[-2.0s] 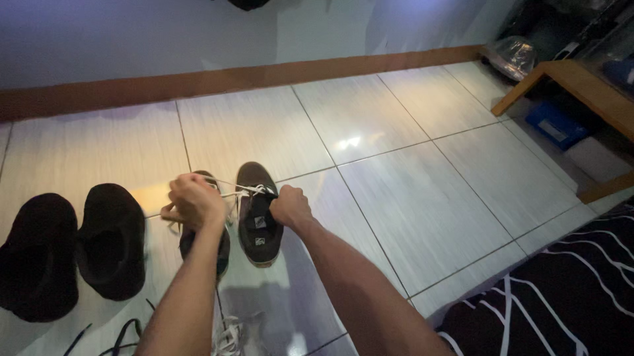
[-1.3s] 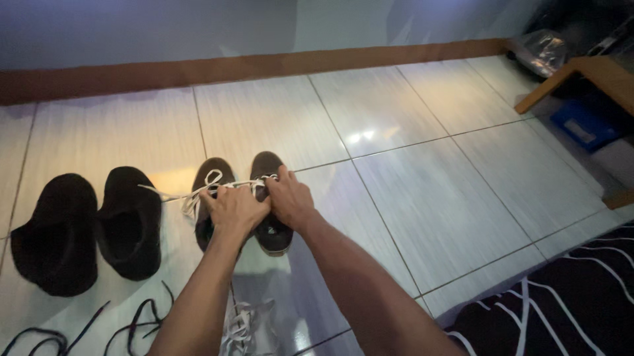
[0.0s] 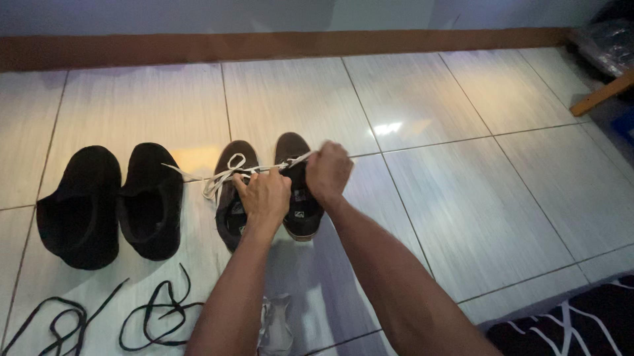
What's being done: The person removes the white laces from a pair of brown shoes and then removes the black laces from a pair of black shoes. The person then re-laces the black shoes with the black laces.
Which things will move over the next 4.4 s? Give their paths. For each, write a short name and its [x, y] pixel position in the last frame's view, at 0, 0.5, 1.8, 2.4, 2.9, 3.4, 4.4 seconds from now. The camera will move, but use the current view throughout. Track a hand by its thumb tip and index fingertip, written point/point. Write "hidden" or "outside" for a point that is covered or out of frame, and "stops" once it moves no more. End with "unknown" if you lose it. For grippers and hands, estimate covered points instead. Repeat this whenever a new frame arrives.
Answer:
white shoelace: [244, 171] [244, 172] [251, 172] [258, 172] [251, 170] [258, 171] [242, 173]
left hand: [283, 175]/[276, 182] [282, 180]/[275, 185] [278, 184]/[269, 186] [280, 183]/[269, 186] [274, 184]/[268, 182] [278, 184]/[268, 186] [294, 172]/[293, 168]
right hand: [314, 154]/[321, 157] [302, 167]/[299, 162] [318, 155]/[329, 138] [336, 154]/[342, 158] [295, 170]/[293, 168] [330, 167]/[348, 160] [308, 179]/[310, 177]

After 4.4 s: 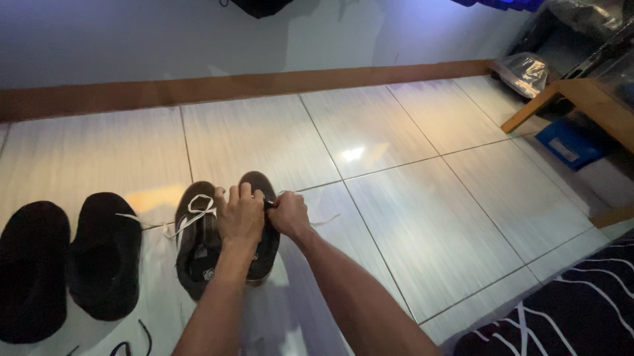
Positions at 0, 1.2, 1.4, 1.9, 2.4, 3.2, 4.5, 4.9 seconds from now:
white shoelace: [203, 210] [238, 199] [246, 200] [236, 197] [206, 205] stops
left hand: [257, 205]/[256, 201] [217, 192]/[213, 196] [235, 192]/[226, 182] [214, 185]/[215, 195] [248, 207]/[250, 208] [162, 197]/[156, 206] [241, 209]/[233, 216] [242, 209]/[230, 218]
right hand: [273, 210]/[275, 208] [278, 209]/[280, 207] [277, 209]/[280, 208] [276, 209]/[280, 208] [272, 210]/[277, 207] [274, 207]/[278, 204] [248, 205]/[254, 194] [267, 191]/[270, 186]

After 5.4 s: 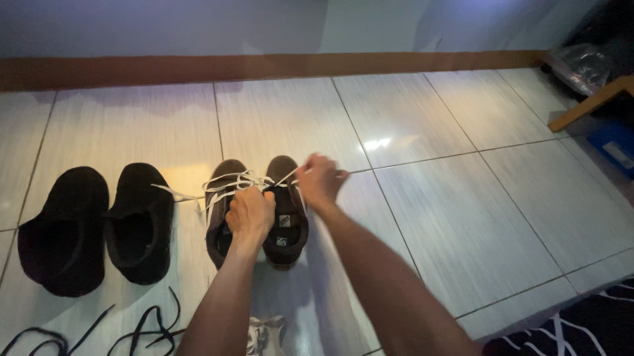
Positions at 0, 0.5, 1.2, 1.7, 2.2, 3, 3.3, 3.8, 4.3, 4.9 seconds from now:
white shoelace: [240, 183] [241, 183] [248, 182] [254, 185] [253, 185] [250, 186] [249, 186] [247, 184] [251, 182] [202, 160]
left hand: [270, 193]/[258, 202] [271, 193]/[260, 201] [271, 195]/[260, 203] [271, 198]/[258, 205] [270, 198]/[258, 207] [287, 190]/[281, 190] [288, 199]/[283, 198] [281, 182]/[282, 181] [271, 185]/[268, 187] [135, 127]/[146, 127]
right hand: [303, 169]/[306, 170] [283, 189]/[286, 183] [283, 194]/[285, 186] [321, 180]/[341, 167] [304, 191]/[307, 183] [298, 198]/[301, 195] [297, 198]/[300, 196] [301, 198]/[302, 195] [273, 197]/[285, 195] [281, 201]/[289, 199]

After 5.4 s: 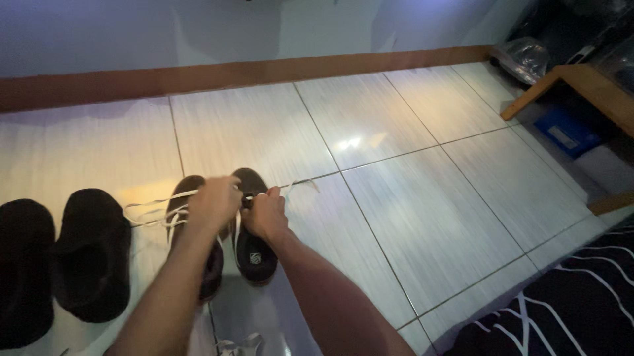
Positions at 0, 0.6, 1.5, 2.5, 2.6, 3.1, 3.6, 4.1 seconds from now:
white shoelace: [178, 208] [169, 183] [174, 208] [181, 212] [183, 212] [184, 215] [178, 213] [177, 184]
brown sneaker with white stripes: [254, 226] [249, 223] [240, 223] stops
left hand: [237, 191]/[235, 184] [128, 159]/[137, 158] [231, 199]/[223, 198] [245, 204]/[236, 197] [243, 198]/[236, 200] [242, 200]/[237, 203] [226, 191]/[212, 184] [167, 165]/[163, 185]
right hand: [240, 210]/[253, 205] [242, 211]/[250, 206] [253, 212]/[252, 202] [250, 200]/[254, 199] stops

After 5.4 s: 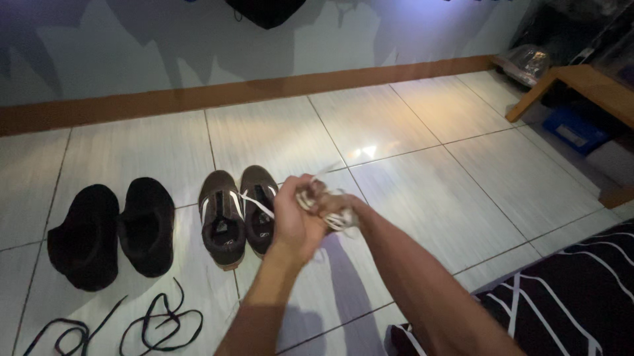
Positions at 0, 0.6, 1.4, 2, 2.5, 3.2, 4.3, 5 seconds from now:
white shoelace: [322, 206] [312, 245] [349, 265] [338, 244] [325, 259] [315, 271] stops
black shoelace: [74, 334] [74, 334] [74, 334] [74, 334] [74, 334] [74, 334] [74, 334] outside
black shoe: [85, 237] [85, 237] [85, 237] [85, 237] [85, 237] [85, 237] [85, 237] [112, 245]
left hand: [308, 180]/[310, 187] [316, 231]/[319, 240] [340, 258]/[348, 258] [327, 226]/[329, 233] [311, 274]/[311, 269] [282, 259]/[283, 256] [112, 267]/[121, 258] [83, 258]/[91, 247]
right hand: [300, 221]/[297, 225] [331, 226]/[331, 228] [331, 220]/[331, 225] [315, 216]/[313, 236] [338, 248]/[339, 228] [304, 231]/[306, 215] [171, 243]/[173, 239] [119, 339]/[115, 336]

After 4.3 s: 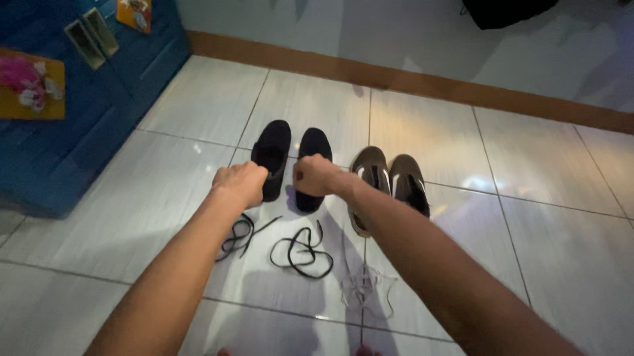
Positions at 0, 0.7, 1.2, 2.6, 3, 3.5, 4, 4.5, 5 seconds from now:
black shoelace: [238, 235] [218, 260] [232, 225] [240, 227] [242, 239] [243, 231] [248, 231] stops
black shoe: [270, 158] [242, 169] [242, 160] [239, 171] [241, 182] stops
left hand: [251, 188]/[256, 183] [230, 174]/[234, 167] [244, 177]/[246, 168] [252, 200]/[247, 198] [243, 168]/[245, 163] [241, 164]/[246, 162] [260, 160]/[245, 160] [249, 159]/[244, 163] [255, 165]/[240, 163]
right hand: [297, 182]/[297, 179] [242, 249]/[240, 246] [259, 148]/[263, 151] [257, 144]/[260, 152] [274, 159]/[266, 158] [269, 158]/[267, 158] [265, 152]/[265, 153] [268, 155]/[268, 157] [260, 169]/[259, 173]

